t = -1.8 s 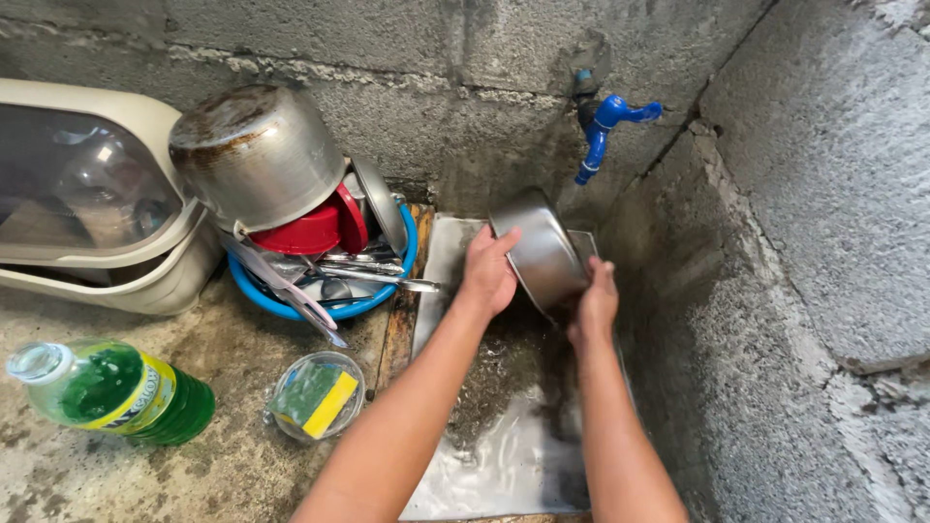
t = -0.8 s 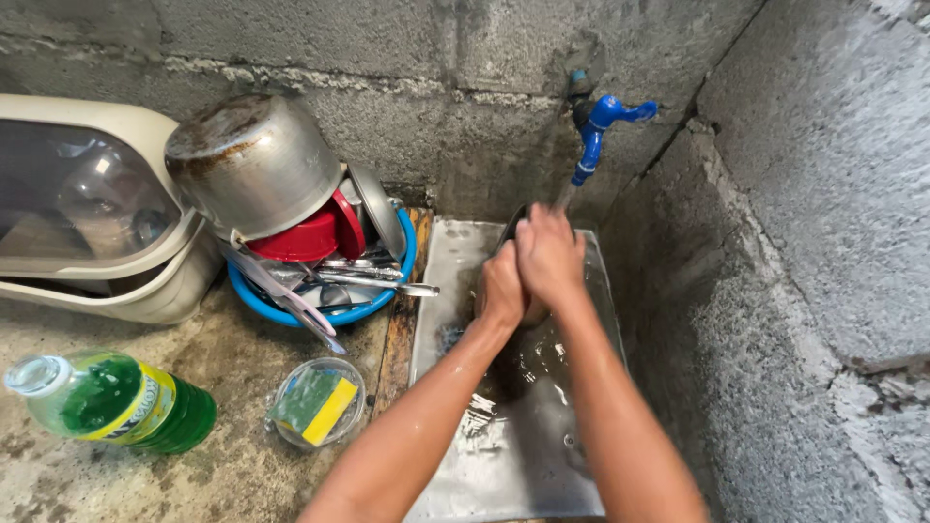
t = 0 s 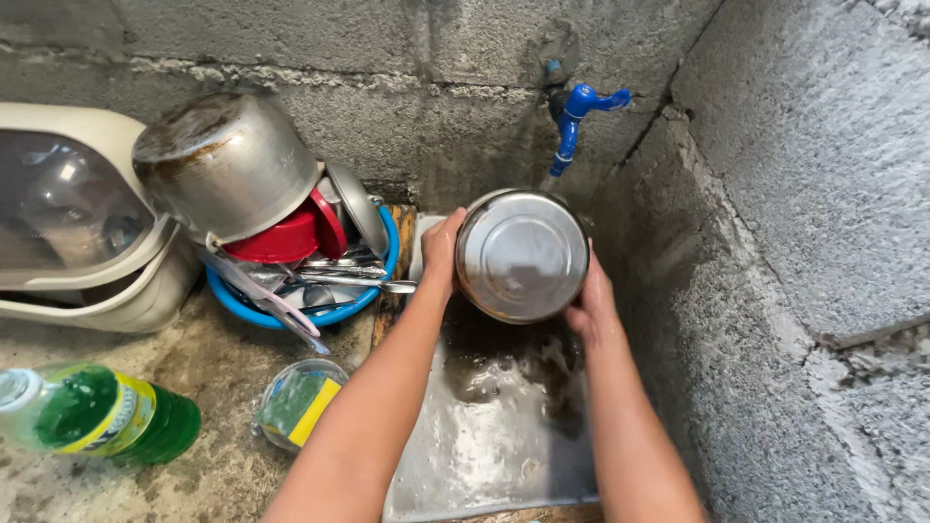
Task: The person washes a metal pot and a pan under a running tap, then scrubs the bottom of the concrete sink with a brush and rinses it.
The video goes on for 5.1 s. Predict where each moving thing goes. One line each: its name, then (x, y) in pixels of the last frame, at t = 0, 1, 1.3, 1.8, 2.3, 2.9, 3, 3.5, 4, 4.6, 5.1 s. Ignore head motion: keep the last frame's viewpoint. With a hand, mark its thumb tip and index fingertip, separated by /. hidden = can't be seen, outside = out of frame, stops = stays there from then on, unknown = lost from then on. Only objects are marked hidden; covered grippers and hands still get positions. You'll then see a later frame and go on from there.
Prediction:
small stainless steel pot: (523, 257) (562, 228) (551, 231) (520, 284) (553, 255) (542, 260) (539, 273) (525, 275) (521, 279) (539, 235) (538, 252)
left hand: (459, 213)/(470, 221) (522, 263)/(511, 225) (536, 261)/(545, 227) (527, 214)/(517, 222) (490, 215)/(502, 205) (492, 195)/(497, 213) (498, 194)/(512, 220) (542, 222)/(533, 223) (512, 220)/(504, 224) (468, 236)/(487, 231) (560, 233)/(531, 201)
right hand: (589, 240)/(560, 241) (588, 230)/(578, 235) (552, 229)/(555, 230) (545, 284)/(537, 272) (620, 277)/(605, 273) (602, 258)/(589, 269) (599, 266)/(588, 277) (552, 251)/(548, 254) (547, 277)/(546, 278) (601, 237)/(587, 231) (595, 268)/(581, 256)

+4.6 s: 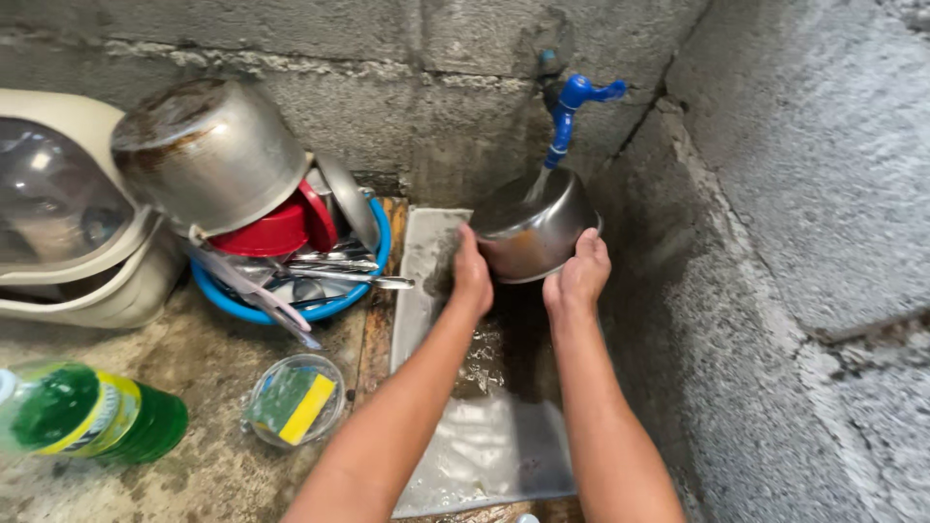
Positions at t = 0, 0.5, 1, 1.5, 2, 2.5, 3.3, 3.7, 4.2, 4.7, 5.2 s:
small stainless steel pot: (533, 227) (532, 243) (521, 260) (538, 242) (530, 258) (530, 228) (519, 252) (530, 263) (514, 268) (509, 264) (515, 271)
left hand: (462, 227)/(480, 221) (555, 224)/(526, 192) (478, 190)/(501, 213) (482, 239)/(474, 238) (497, 268)/(467, 245) (486, 242)/(510, 245) (493, 231)/(463, 200) (489, 245)/(469, 229) (492, 247)/(462, 218) (488, 246)/(454, 217) (485, 247)/(458, 227)
right hand: (595, 229)/(581, 223) (589, 260)/(575, 247) (537, 276)/(540, 261) (529, 309)/(521, 310) (508, 324)/(507, 323) (517, 285)/(517, 285) (497, 297)/(493, 297) (493, 245)/(491, 239) (504, 302)/(504, 304) (499, 304)/(500, 300) (491, 280)/(503, 245)

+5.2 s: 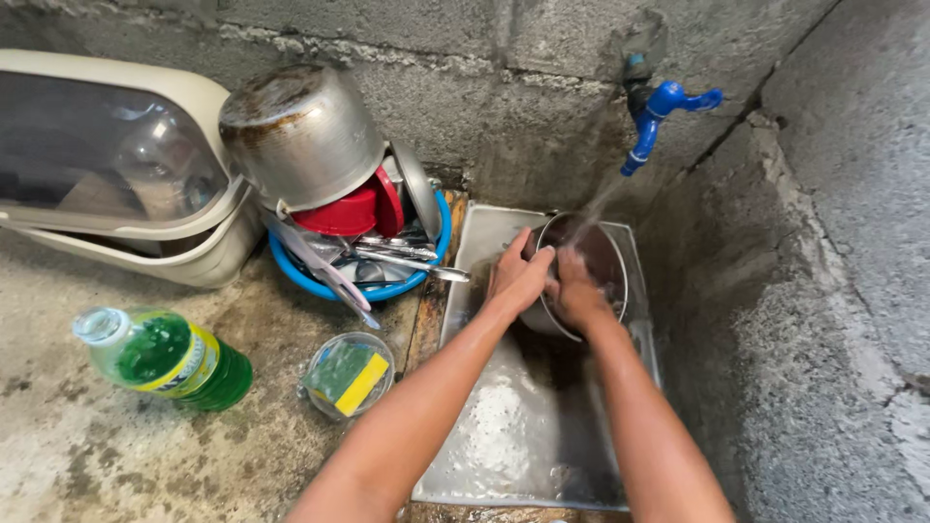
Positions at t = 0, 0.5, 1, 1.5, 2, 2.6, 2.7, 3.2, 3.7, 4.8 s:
small stainless steel pot: (574, 276) (579, 271) (586, 282) (583, 280) (579, 280) (583, 255) (583, 256) (581, 279) (591, 286) (585, 293)
left hand: (549, 249)/(522, 225) (555, 248)/(529, 220) (557, 254)/(533, 234) (560, 259)/(534, 233) (559, 253)/(532, 229) (578, 263)/(520, 238) (576, 263)/(517, 239) (563, 265)/(527, 233) (556, 264)/(539, 248) (560, 276)/(534, 253)
right hand: (546, 282)/(562, 248) (548, 309)/(543, 309) (541, 267)/(534, 266) (552, 299)/(577, 294) (559, 313)/(573, 329) (573, 311)/(561, 279) (561, 295)/(549, 281) (564, 315)/(573, 315) (544, 306)/(531, 286) (600, 289)/(605, 281)

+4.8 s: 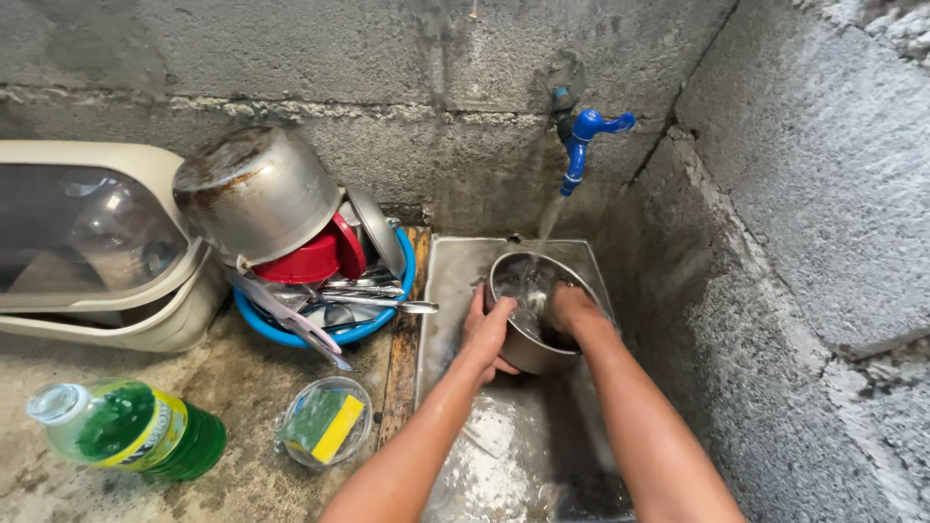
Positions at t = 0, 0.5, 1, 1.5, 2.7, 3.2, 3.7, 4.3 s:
small stainless steel pot: (542, 311) (544, 312) (538, 308) (542, 307) (523, 320) (513, 345) (539, 352) (573, 389)
left hand: (510, 298)/(486, 280) (493, 296)/(488, 289) (496, 297)/(479, 279) (501, 301)/(482, 280) (538, 204)/(511, 170) (630, 144)/(609, 124) (583, 173)/(570, 162) (401, 470)/(403, 461)
right hand: (558, 304)/(562, 297) (491, 311)/(483, 309) (502, 316)/(495, 295) (506, 334)/(496, 322) (530, 362)/(529, 332) (521, 385)/(520, 339) (555, 403)/(557, 356) (638, 430)/(612, 393)

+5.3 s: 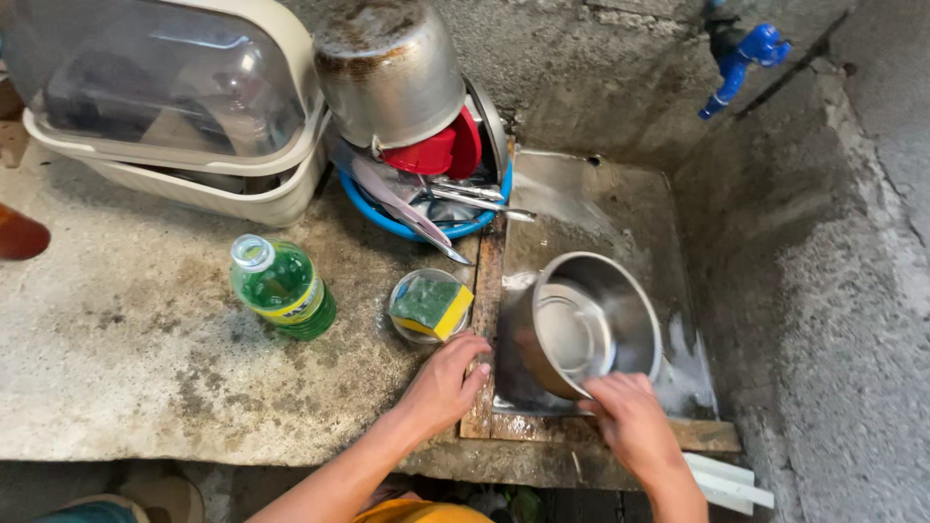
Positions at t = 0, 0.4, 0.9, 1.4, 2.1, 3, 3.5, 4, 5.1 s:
small stainless steel pot: (584, 325) (564, 314) (660, 285) (516, 29) (393, 32) (379, 76) stops
white scrub brush: (724, 484) (724, 484) (724, 484) (724, 484) (724, 484) (724, 484) (701, 469) (712, 477) (747, 463)
left hand: (485, 368)/(486, 349) (452, 363)/(435, 327) (465, 409)/(460, 415) (479, 142)/outside (381, 93)/outside unknown
right hand: (582, 405)/(583, 390) (573, 394)/(559, 374) (691, 338)/(715, 304) (627, 62)/(598, 21) (477, 20)/(457, 25) (639, 415)/(638, 389) (717, 491)/(710, 465) (720, 501)/(724, 475) (764, 482)/(784, 468)

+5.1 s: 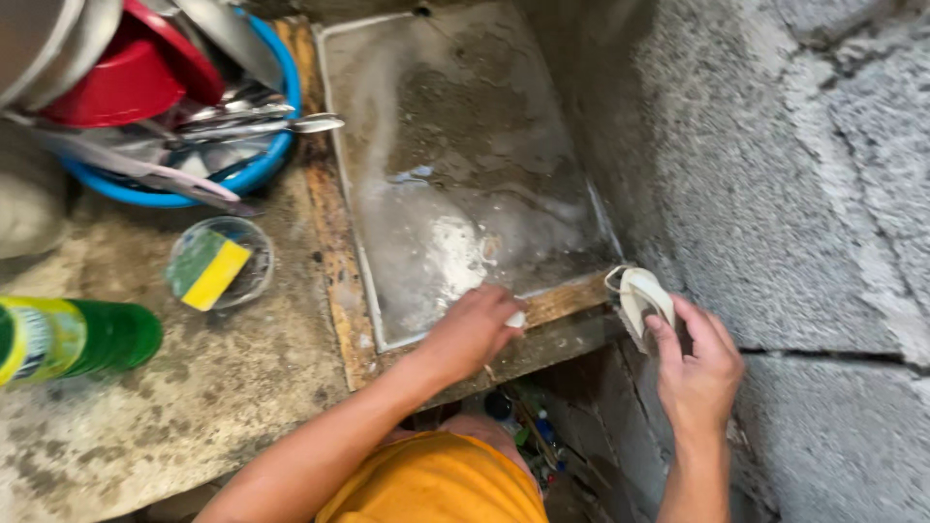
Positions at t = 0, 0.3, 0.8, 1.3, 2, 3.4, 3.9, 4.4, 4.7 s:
white bottle cap: (516, 318) (427, 315) outside outside outside outside stops
white scrub brush: (645, 304) (666, 326) (434, 322) (267, 378) (280, 349) (280, 349) (280, 349) (315, 328) (433, 326)
left hand: (517, 334)/(519, 308) (434, 330)/(429, 302) outside outside outside outside (229, 401)/(193, 376) (305, 354)/(291, 334) (420, 306)/(422, 285)
right hand: (654, 320)/(672, 298) (669, 338)/(689, 321) (458, 322)/(436, 304) (224, 373)/(176, 363) outside outside outside unknown

